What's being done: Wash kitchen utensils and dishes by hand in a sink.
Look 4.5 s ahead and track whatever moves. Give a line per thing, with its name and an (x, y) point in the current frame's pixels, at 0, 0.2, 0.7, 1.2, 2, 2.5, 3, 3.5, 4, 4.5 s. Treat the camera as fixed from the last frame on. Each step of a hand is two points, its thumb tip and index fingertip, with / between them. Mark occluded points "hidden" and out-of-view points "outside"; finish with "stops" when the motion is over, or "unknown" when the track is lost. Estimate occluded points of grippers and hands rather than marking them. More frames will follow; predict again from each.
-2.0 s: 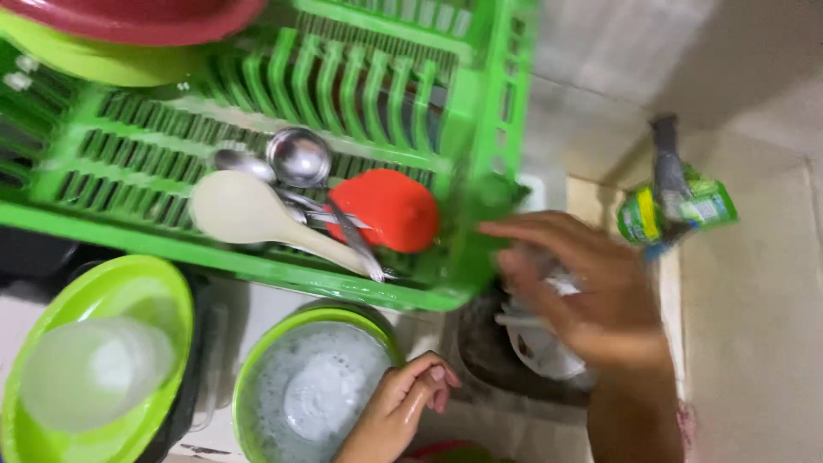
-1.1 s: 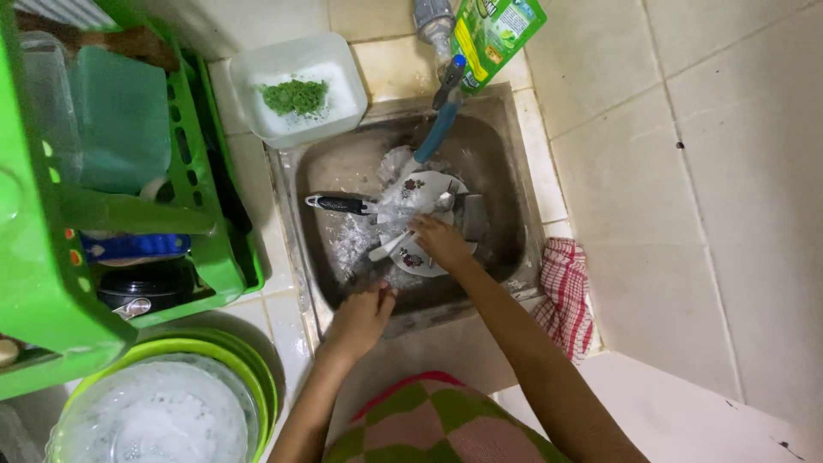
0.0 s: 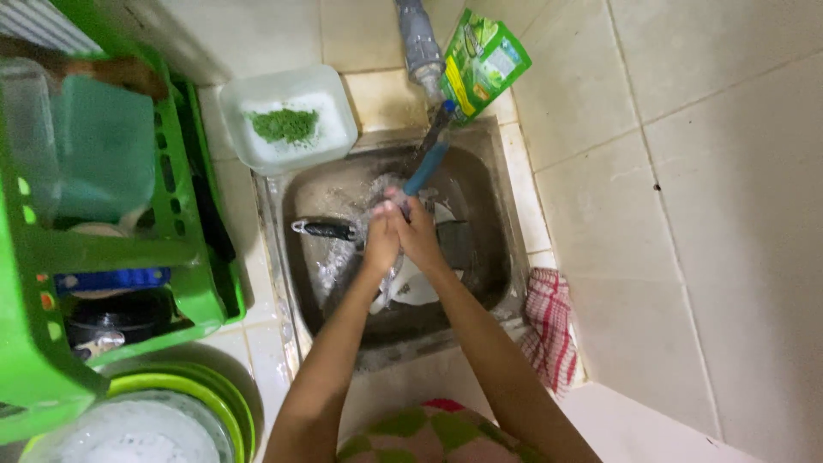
metal spoon: hidden hidden hidden hidden (394, 201) hidden hidden hidden (394, 256) hidden
left hand: (393, 212)/(401, 222) (387, 208)/(391, 227) (388, 211)/(401, 211) (397, 217)/(407, 231) (387, 226)/(395, 242) (399, 222)/(398, 238) (397, 215)/(396, 232) (391, 214)/(395, 224) (400, 216)/(409, 217) (398, 213)/(399, 229)
right hand: (391, 206)/(394, 188) (393, 195)/(386, 207) (388, 199)/(377, 184) (406, 175)/(391, 197) (399, 189)/(381, 187) (397, 191)/(396, 184) (413, 180)/(386, 173) (391, 194)/(396, 190) (393, 191)/(382, 187) (412, 173)/(392, 188)

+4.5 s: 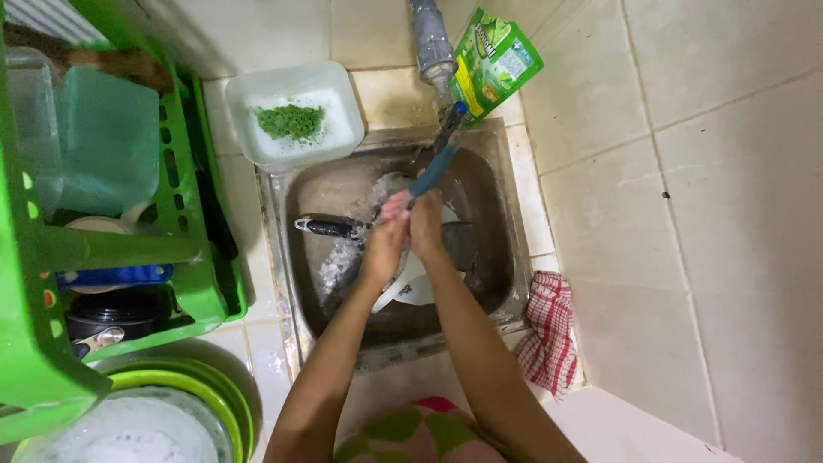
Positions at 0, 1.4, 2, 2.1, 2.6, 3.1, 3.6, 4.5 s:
metal spoon: hidden hidden (393, 225) (383, 230) (389, 254) (288, 261) outside hidden
left hand: (403, 217)/(404, 233) (403, 239)/(402, 220) (381, 241)/(391, 252) (373, 245)/(389, 259) (384, 251)/(408, 249) (309, 365)/(331, 340) (208, 459)/(238, 429) (375, 387)/(381, 381)
right hand: (418, 177)/(398, 192) (402, 190)/(393, 201) (414, 181)/(397, 205) (414, 185)/(388, 194) (413, 256)/(388, 248) (345, 289)/(321, 275) outside (458, 263)/(460, 256)

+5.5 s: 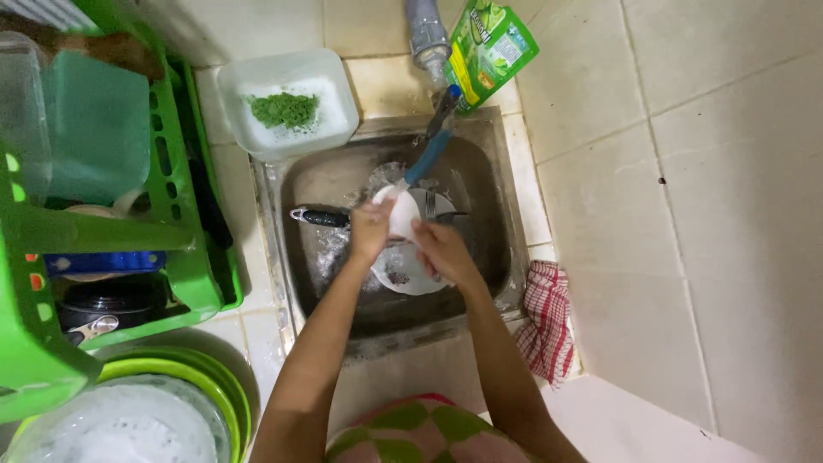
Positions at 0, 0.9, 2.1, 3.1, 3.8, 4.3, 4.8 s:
white plastic rice paddle: (405, 221) (366, 215) (387, 221) (400, 201) (407, 203) (387, 205) (377, 221)
left hand: (390, 200)/(395, 214) (336, 215)/(341, 203) (374, 200)/(361, 192) (393, 175)/(396, 178) (389, 168)/(392, 188) (358, 206)/(369, 199) (342, 229)/(349, 225)
right hand: (415, 225)/(419, 249) (389, 205)/(416, 182) (434, 245)/(422, 243) (419, 235)/(407, 205) (427, 227)/(419, 205) (376, 188)/(379, 188) (382, 175)/(408, 195)

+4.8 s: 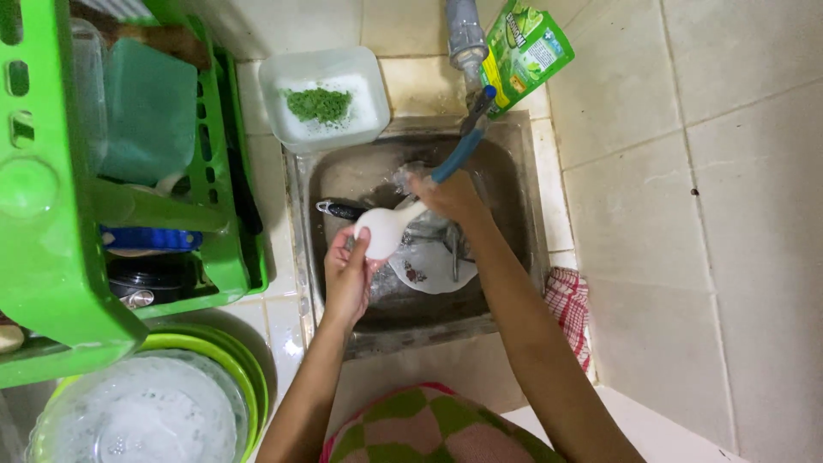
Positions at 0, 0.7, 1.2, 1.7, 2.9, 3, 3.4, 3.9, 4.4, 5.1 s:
white plastic rice paddle: (396, 223) (427, 205) (416, 226) (415, 210) (411, 218) (405, 229) (412, 235) (409, 230) (401, 226) (407, 223)
left hand: (362, 229)/(368, 225) (420, 208)/(421, 212) (405, 213)/(423, 227) (406, 208)/(415, 234) (407, 218)/(411, 244) (405, 223)/(408, 246) (395, 236)/(402, 267) (390, 209)/(420, 243) (409, 228)/(410, 228) (404, 208)/(420, 220)
right hand: (404, 177)/(428, 199) (440, 239)/(437, 231) (439, 206)/(418, 200) (420, 199)/(427, 173) (411, 186)/(420, 197) (395, 179)/(406, 188) (394, 184)/(399, 209) (411, 195)/(408, 196) (406, 196)/(398, 183) (427, 189)/(411, 186)

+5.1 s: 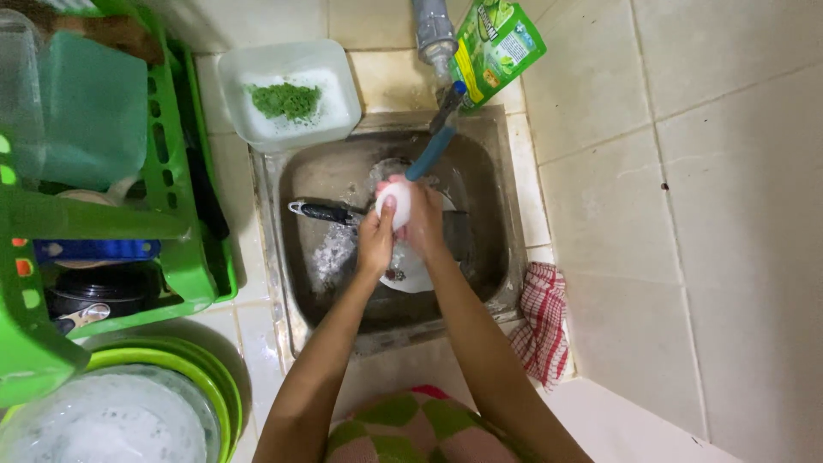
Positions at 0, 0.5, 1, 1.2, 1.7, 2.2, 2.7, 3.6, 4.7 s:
white plastic rice paddle: (392, 216) (391, 215) (389, 201) (394, 201) (388, 212) (397, 208) (397, 221) (393, 165) outside
left hand: (388, 201)/(405, 213) (380, 202)/(400, 218) (383, 203)/(392, 229) (391, 217)/(393, 215) (376, 210)/(394, 238) (385, 213)/(402, 237) (396, 240)/(393, 235) (337, 294)/(326, 267) (305, 389)/(318, 370)
right hand: (411, 182)/(395, 179) (410, 196)/(392, 179) (393, 194)/(388, 192) (396, 182)/(398, 183) (404, 166)/(402, 193) (393, 184)/(389, 181) (401, 164)/(403, 182) (393, 220)/(393, 191) (321, 283)/(313, 280)

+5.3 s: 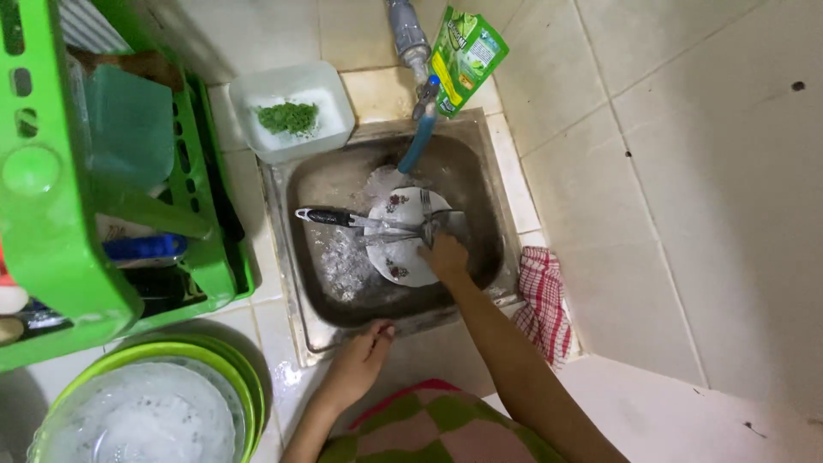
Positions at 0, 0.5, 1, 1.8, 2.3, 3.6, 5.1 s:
metal fork: (427, 219) (389, 221) (383, 233) (368, 214) (377, 237) (375, 194) (391, 222)
left hand: (390, 332)/(392, 332) (388, 206)/(388, 211) (379, 204)/(387, 197) (357, 204)/(379, 228) (361, 210)/(380, 227) (384, 225)/(384, 225) (383, 226)/(389, 217)
right hand: (419, 251)/(435, 243) (385, 253)/(391, 256) (385, 189)/(379, 196) (370, 188)/(359, 176) (367, 194)/(362, 207) (379, 185)/(366, 193) (392, 183)/(386, 206)

